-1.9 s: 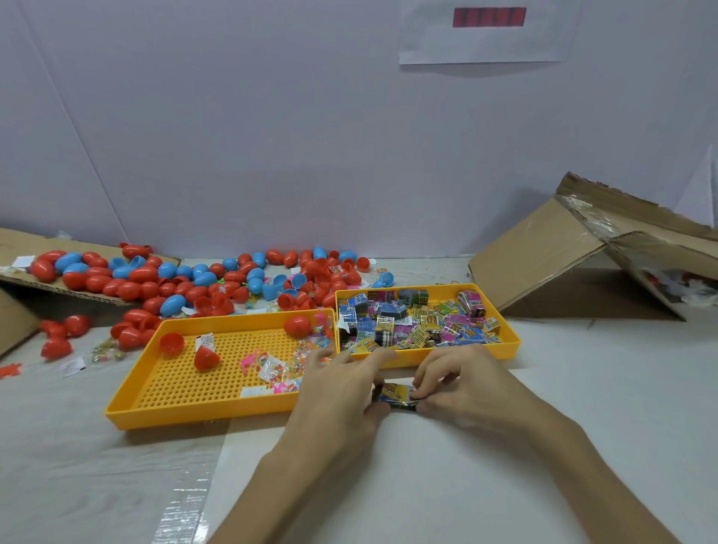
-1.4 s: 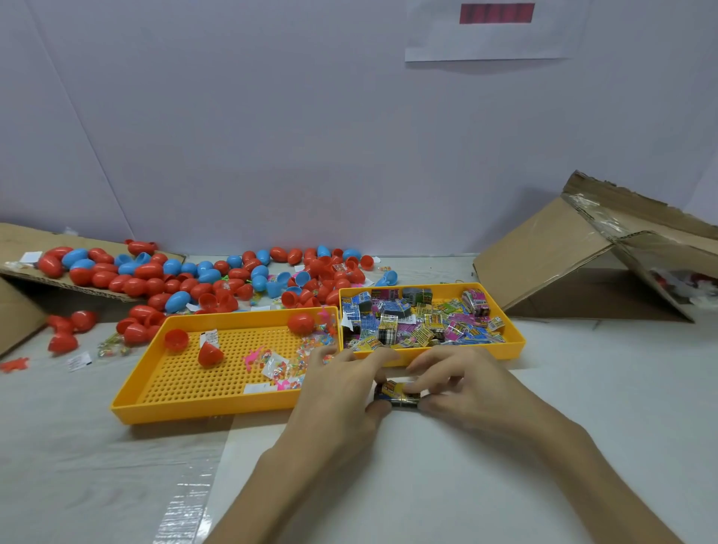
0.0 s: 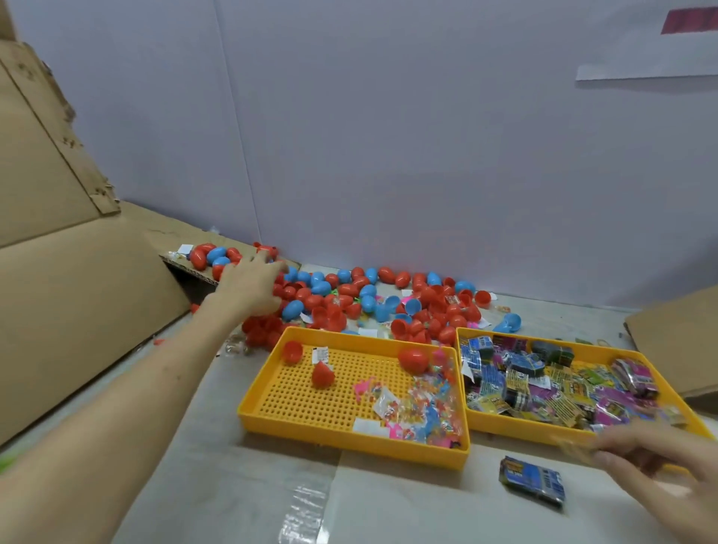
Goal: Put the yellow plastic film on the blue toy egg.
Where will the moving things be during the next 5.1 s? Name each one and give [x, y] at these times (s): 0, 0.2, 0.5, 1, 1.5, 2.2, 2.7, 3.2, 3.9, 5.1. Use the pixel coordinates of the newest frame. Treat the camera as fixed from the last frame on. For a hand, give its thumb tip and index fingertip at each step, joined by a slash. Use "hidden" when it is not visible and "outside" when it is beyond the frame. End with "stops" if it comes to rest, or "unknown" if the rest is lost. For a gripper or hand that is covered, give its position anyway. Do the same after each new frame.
handful of red toy eggs: hidden hidden hidden hidden [309, 302] [314, 312] [325, 398] stops

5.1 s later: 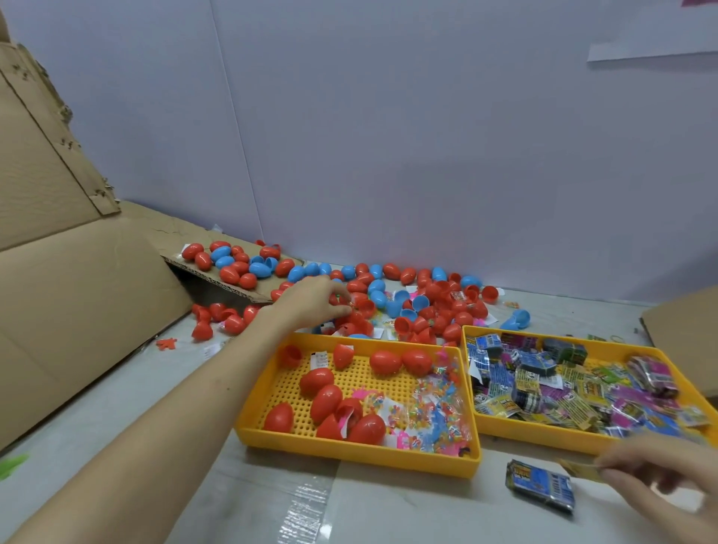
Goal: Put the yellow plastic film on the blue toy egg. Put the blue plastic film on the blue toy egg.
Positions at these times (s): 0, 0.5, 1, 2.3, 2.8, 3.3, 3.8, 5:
left hand: [348, 305]/[351, 296] [326, 291]/[330, 293] [339, 296]/[336, 291] [364, 276]/[380, 268] unknown
right hand: [606, 473]/[588, 451] [619, 484]/[596, 447] [625, 498]/[602, 445] [606, 490]/[599, 461] unknown

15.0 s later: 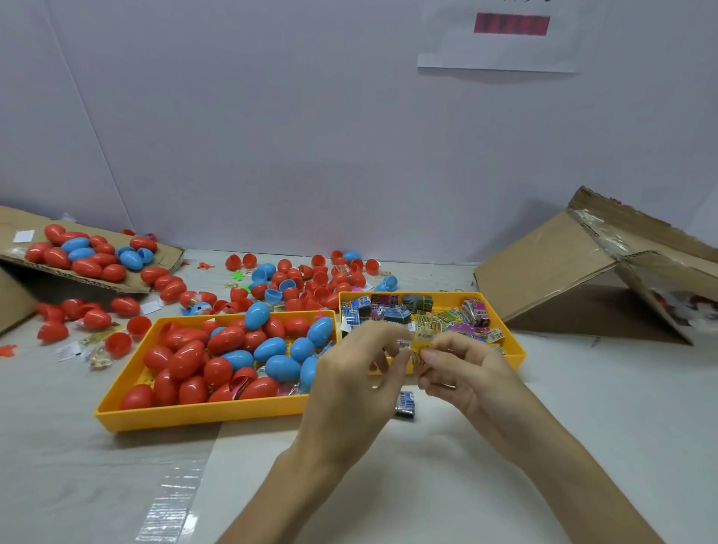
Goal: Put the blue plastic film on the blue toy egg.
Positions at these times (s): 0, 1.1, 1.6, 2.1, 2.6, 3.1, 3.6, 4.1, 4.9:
yellow plastic film: [422, 337] [421, 341] [422, 340] [415, 354] [415, 352] [410, 358] [418, 353] [408, 339] [416, 323]
blue toy egg: [303, 349] [303, 349] [303, 349] [303, 349] [303, 349] [303, 349] [303, 339] [304, 329] [382, 321]
left hand: [403, 347]/[409, 337] [417, 352]/[413, 355] [409, 345]/[408, 356] [410, 353]/[412, 352] [407, 353]/[407, 349] [398, 351]/[405, 344] [360, 333]/[380, 319] [310, 317]/[310, 297] [382, 320]/[389, 298]
right hand: [422, 355]/[422, 356] [426, 341]/[424, 349] [443, 338]/[424, 335] [428, 357]/[412, 354] [427, 355]/[412, 350] [416, 355]/[408, 356] [433, 353]/[416, 336] [431, 351]/[412, 331] [441, 342]/[423, 317]

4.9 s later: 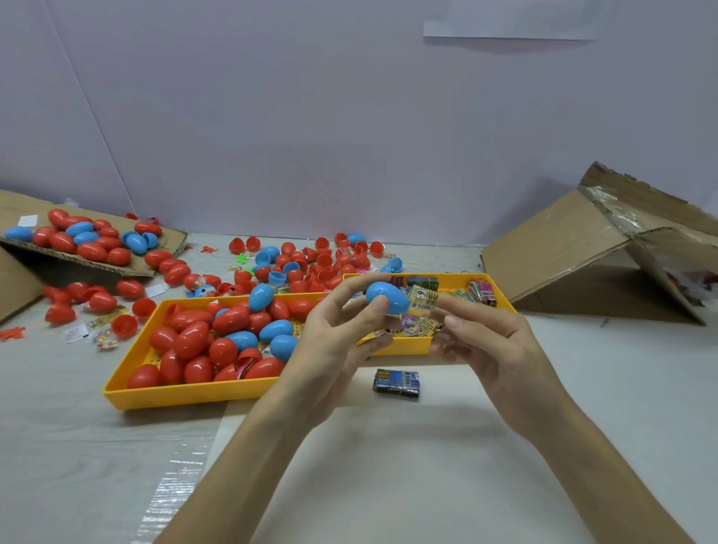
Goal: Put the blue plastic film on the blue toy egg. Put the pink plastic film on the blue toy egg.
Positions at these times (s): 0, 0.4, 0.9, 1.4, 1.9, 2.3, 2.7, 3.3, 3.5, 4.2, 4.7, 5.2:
yellow plastic film: [422, 301] [413, 309] [409, 300] [423, 313] [425, 311] [426, 314] [426, 316] [428, 317] [436, 309] [420, 300] stops
blue toy egg: [387, 298] [388, 307] [382, 302] [402, 314] [408, 309] [410, 313] [408, 317] [410, 324] [413, 324] [413, 319] stops
left hand: [387, 298]/[394, 276] [395, 306]/[396, 293] [394, 303]/[391, 288] [420, 319]/[410, 303] [419, 308]/[414, 292] [411, 317]/[415, 294] [407, 325]/[413, 300] [422, 330]/[425, 308] [425, 329]/[423, 307] [416, 320]/[412, 305] [407, 312]/[406, 303] [407, 311]/[415, 308]
right hand: [447, 320]/[429, 295] [439, 322]/[418, 298] [448, 310]/[440, 299] [431, 322]/[433, 310] [432, 317]/[437, 308] [436, 317]/[435, 313] [433, 320]/[433, 315] [429, 319]/[433, 308] [430, 320]/[447, 299] [417, 335]/[422, 305] [422, 332]/[437, 300] [431, 328]/[436, 303]

